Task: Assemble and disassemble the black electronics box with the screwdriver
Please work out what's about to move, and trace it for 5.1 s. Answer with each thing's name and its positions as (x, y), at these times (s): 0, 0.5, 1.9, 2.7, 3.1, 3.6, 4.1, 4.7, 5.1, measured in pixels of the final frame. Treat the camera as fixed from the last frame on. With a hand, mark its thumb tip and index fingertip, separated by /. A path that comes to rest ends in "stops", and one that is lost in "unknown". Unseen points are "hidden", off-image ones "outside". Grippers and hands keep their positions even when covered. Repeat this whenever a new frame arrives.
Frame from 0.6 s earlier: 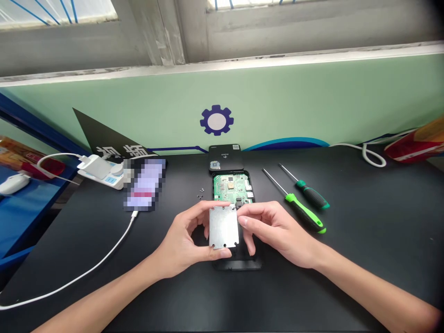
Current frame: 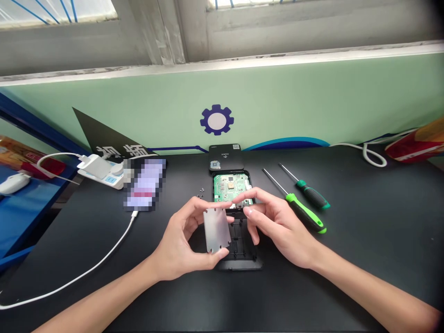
silver metal plate: (216, 229) (226, 240) (238, 231) (235, 239) stops
large lime-green and black screwdriver: (298, 206) (298, 206) (298, 206) (298, 206) (298, 206) (298, 206) (298, 206) (278, 180) (274, 170)
left hand: (228, 256)/(222, 213) (229, 258)/(232, 220) (215, 215)/(220, 219) (218, 224)/(224, 225) (218, 224)/(224, 225) (222, 234)/(225, 223) (229, 252)/(229, 220) stops
right hand: (244, 206)/(235, 207) (235, 224)/(231, 222) (241, 249)/(233, 216) (239, 251)/(233, 226) (238, 253)/(231, 225) (256, 202)/(249, 201) (276, 185)/(279, 181) (285, 185)/(282, 187) (277, 178)/(274, 180)

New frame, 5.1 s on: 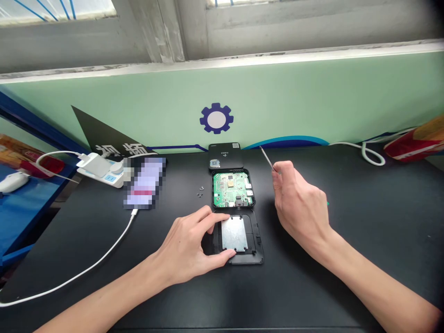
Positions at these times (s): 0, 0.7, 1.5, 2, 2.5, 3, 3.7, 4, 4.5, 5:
large lime-green and black screwdriver: (273, 167) (278, 182) (236, 227) (258, 194) (272, 197) (278, 203) (276, 201) (272, 188) (276, 185) (277, 185)
left hand: (229, 248)/(229, 218) (227, 248)/(228, 214) (210, 226)/(211, 239) (191, 198)/(202, 212) (199, 198)/(203, 194) (200, 197)/(205, 195) (202, 196)/(206, 195) (209, 200)/(210, 203) (206, 198)/(207, 199) (207, 199)/(209, 198)
right hand: (276, 176)/(273, 178) (272, 182)/(268, 191) (241, 224)/(249, 232) (259, 185)/(262, 189) (276, 168)/(269, 181) (281, 170)/(272, 186) (280, 168)/(271, 184) (285, 166)/(274, 176) (289, 172)/(281, 177) (287, 175)/(280, 178)

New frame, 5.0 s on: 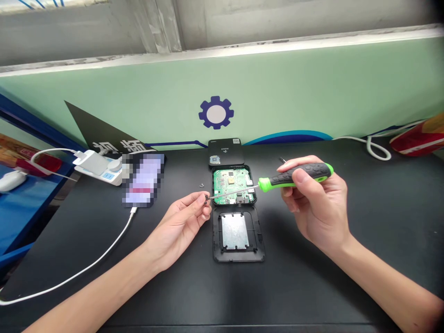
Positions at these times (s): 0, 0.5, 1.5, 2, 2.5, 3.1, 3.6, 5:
large lime-green and black screwdriver: (281, 180) (279, 188) (278, 189) (312, 187) (313, 196) (284, 194) (279, 193) (259, 189)
small dark screw: (207, 198) (205, 195) (204, 192) (235, 211) (237, 221) (230, 219) (230, 218) (220, 219)
small dark screw: hidden hidden (198, 200) (197, 200) (198, 208) (197, 210) (198, 209) hidden
left hand: (206, 196)/(209, 195) (204, 193)/(206, 192) (200, 191)/(200, 189) (200, 192)/(200, 191) (204, 196)/(202, 201) (204, 200)/(203, 204) (204, 199)/(203, 205) (219, 217)/(216, 223)
right hand: (291, 169)/(283, 174) (282, 185)/(281, 180) (289, 194)/(283, 184) (316, 177)/(318, 176) (296, 194)/(303, 193) (270, 195)/(273, 193) (263, 194)/(270, 195) (289, 165)/(258, 177)

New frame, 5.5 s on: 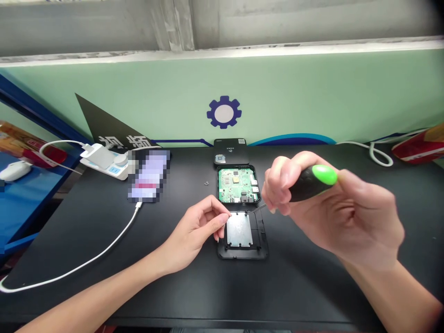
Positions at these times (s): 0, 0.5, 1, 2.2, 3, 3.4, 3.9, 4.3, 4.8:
large lime-green and black screwdriver: (298, 190) (292, 186) (293, 190) (294, 188) (292, 194) (293, 191) (296, 190) (290, 194) (286, 188)
right hand: (351, 163)/(290, 191) (325, 166)/(283, 181) (339, 177)/(288, 186) (336, 166)/(286, 185) (315, 191)/(301, 182) (334, 166)/(292, 191) (346, 163)/(294, 188) (315, 189)/(295, 182) (284, 186)/(274, 181)

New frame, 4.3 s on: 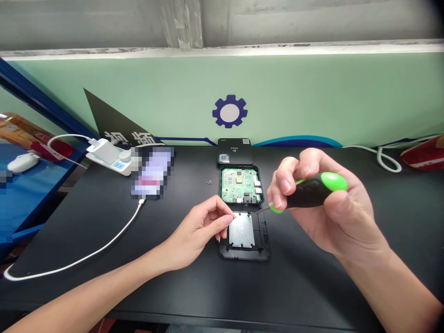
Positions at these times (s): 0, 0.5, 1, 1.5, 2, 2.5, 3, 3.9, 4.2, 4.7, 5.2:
large lime-green and black screwdriver: (301, 195) (295, 189) (296, 187) (294, 189) (296, 189) (299, 188) (302, 190) (290, 197) (283, 194) (275, 190) (279, 200)
small dark screw: hidden hidden (218, 212) (217, 210) (219, 207) (220, 208) (230, 214) (233, 213) (234, 213) (236, 213) (239, 213)
left hand: (236, 215)/(233, 222) (234, 213)/(230, 219) (223, 198)/(220, 207) (223, 198)/(220, 206) (223, 198)/(220, 205) (223, 198)/(221, 206) (224, 200)/(220, 210) (225, 198)/(219, 211) (223, 200)/(225, 208) (225, 204)/(226, 213) (226, 205)/(224, 213)
right hand: (328, 191)/(305, 183) (294, 187)/(283, 182) (330, 170)/(294, 175) (321, 177)/(293, 179) (325, 180)/(295, 178) (334, 180)/(298, 177) (328, 181)/(300, 177) (292, 204)/(277, 188) (285, 211)/(289, 174) (291, 205)/(274, 157) (260, 222)/(287, 188)

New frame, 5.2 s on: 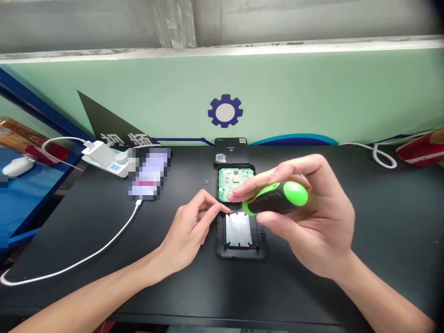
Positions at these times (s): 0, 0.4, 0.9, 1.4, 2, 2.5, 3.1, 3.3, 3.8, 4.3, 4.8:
large lime-green and black screwdriver: (268, 200) (271, 198) (275, 210) (265, 203) (267, 205) (275, 206) (271, 206) (270, 200) (262, 203) (251, 198) (262, 197)
right hand: (251, 222)/(276, 188) (305, 203)/(253, 189) (264, 234)/(272, 206) (269, 216)/(255, 196) (299, 203)/(248, 204) (289, 218)/(258, 200) (270, 218)/(267, 197) (324, 175)/(249, 197) (250, 219)/(261, 193) (264, 204)/(239, 194) (298, 191)/(238, 195)

